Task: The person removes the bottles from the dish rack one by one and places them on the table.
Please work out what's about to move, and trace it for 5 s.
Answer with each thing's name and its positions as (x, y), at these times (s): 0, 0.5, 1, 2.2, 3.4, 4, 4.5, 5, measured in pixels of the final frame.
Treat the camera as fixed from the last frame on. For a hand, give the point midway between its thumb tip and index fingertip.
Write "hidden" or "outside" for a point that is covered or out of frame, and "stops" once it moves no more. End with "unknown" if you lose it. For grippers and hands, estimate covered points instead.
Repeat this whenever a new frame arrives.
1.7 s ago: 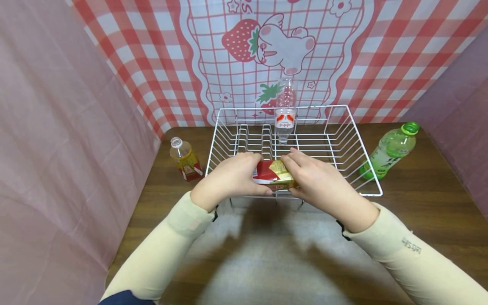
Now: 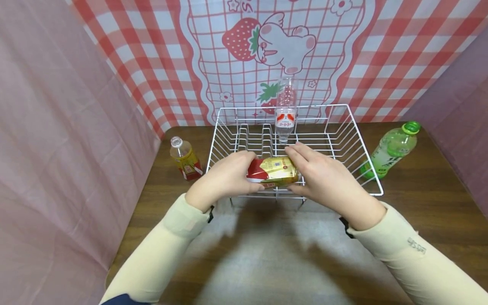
plastic bottle with red and yellow label: (272, 170) (268, 169) (265, 168) (261, 167) (258, 164) (254, 163) (251, 160) (245, 159)
left hand: (265, 177) (259, 176) (257, 174) (254, 174) (252, 170) (247, 169) (244, 168) (240, 167)
right hand: (292, 170) (301, 166) (310, 163) (321, 163) (340, 167) (349, 171) (356, 173) (361, 178)

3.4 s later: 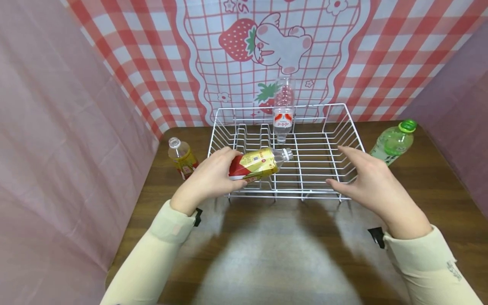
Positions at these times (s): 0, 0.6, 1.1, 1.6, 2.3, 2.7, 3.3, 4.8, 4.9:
plastic bottle with red and yellow label: (255, 164) (252, 162) (248, 160) (243, 159) (237, 156) (236, 154) (229, 148) (197, 156) (196, 157)
left hand: (249, 170) (245, 169) (242, 168) (237, 167) (232, 166) (232, 164) (229, 159) (202, 165) (200, 166)
right hand: (337, 166) (347, 170) (353, 172) (358, 177) (363, 180) stops

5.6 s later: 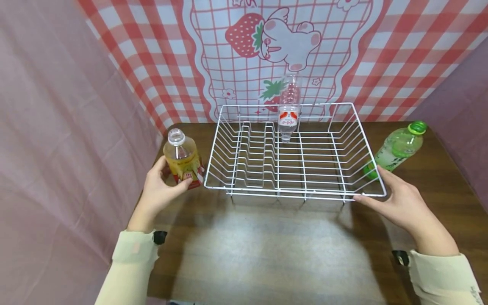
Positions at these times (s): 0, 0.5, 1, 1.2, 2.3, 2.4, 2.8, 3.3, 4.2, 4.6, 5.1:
plastic bottle with red and yellow label: (183, 161) (180, 167) (180, 171) (179, 174) (181, 179) (182, 179) (181, 181) stops
left hand: (192, 168) (189, 171) (189, 176) (189, 177) (189, 184) (190, 185) (190, 185) (188, 187) (184, 181) (177, 176) (171, 172)

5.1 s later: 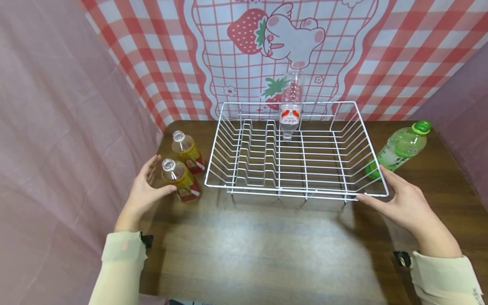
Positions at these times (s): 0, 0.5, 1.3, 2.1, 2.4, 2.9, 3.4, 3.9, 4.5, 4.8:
left hand: (171, 170) (167, 165) (165, 158) (170, 153) (173, 152) (177, 149) (186, 147) (196, 146) (209, 144) (215, 144)

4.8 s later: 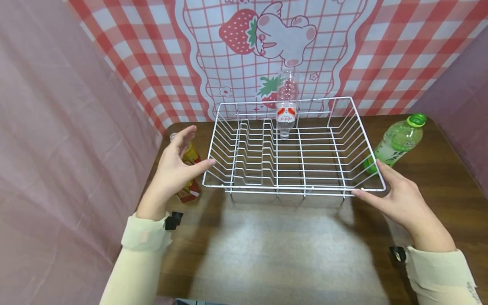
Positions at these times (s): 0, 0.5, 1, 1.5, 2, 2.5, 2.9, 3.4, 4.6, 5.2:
left hand: (210, 144) (219, 140) (227, 137) (233, 133) (239, 127) (244, 123) unknown

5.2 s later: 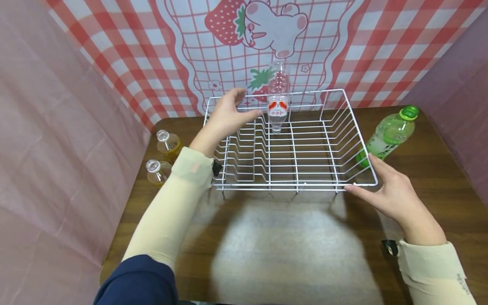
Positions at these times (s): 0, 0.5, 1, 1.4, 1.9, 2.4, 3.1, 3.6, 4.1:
left hand: (257, 101) (261, 100) (261, 102) (267, 103) (273, 104) (272, 103) (275, 106) (279, 106) (284, 103)

